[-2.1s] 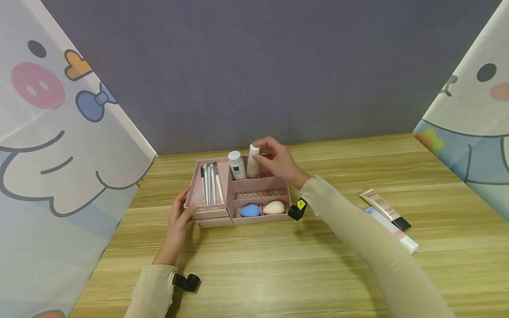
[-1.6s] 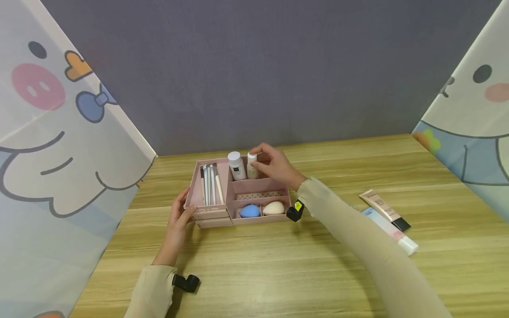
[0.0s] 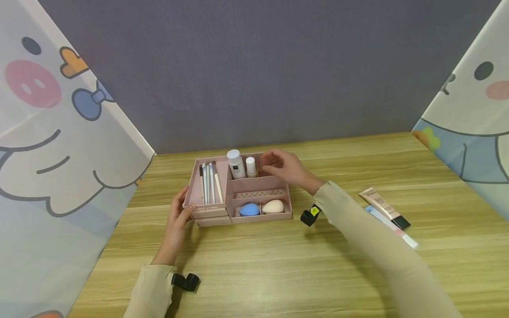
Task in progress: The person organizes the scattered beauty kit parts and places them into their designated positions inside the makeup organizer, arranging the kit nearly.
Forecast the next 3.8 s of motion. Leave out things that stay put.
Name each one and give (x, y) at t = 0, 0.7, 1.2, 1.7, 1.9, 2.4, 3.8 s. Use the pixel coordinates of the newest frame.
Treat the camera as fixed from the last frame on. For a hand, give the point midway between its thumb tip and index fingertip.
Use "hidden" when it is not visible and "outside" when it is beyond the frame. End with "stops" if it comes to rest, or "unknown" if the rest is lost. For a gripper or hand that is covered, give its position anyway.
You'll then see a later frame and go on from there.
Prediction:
white, blue and pink tube: (393, 227) (393, 227) (393, 227) (393, 227) (393, 227) (393, 227) (379, 232)
right hand: (262, 164) (295, 176) (314, 188) (336, 197) (345, 201) (368, 215) (368, 220)

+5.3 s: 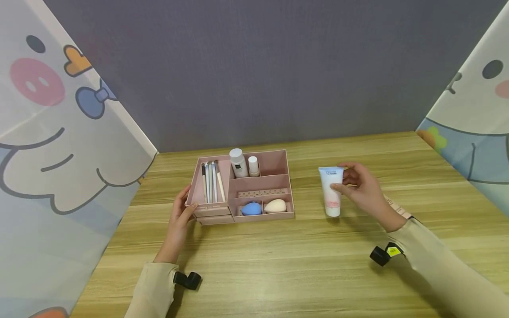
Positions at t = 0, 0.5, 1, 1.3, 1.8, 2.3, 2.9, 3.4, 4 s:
white, blue and pink tube: (332, 191) (317, 179) (305, 174) (300, 168) (291, 161) (282, 157) (272, 157) (268, 162) (267, 168)
right hand: (339, 178) (325, 168) (314, 161) (309, 158) (299, 151) (290, 148) (278, 149) (272, 154) (269, 162)

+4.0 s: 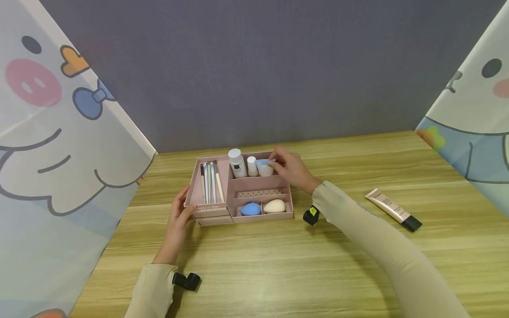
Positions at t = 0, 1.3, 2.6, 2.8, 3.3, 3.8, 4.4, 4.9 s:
right hand: (268, 163) (283, 161) (312, 186) (320, 191) (349, 201) (377, 197) (388, 197) (379, 200)

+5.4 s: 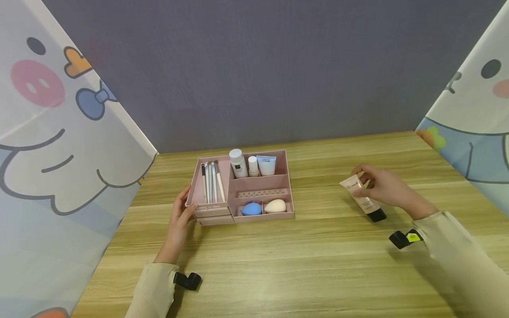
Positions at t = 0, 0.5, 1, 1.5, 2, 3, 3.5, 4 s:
beige tube with black cap: (363, 197) (340, 192) (327, 184) (316, 178) (308, 168) (289, 158) (282, 160) hidden
right hand: (357, 187) (344, 179) (335, 172) (325, 166) (319, 159) (299, 150) (287, 155) unknown

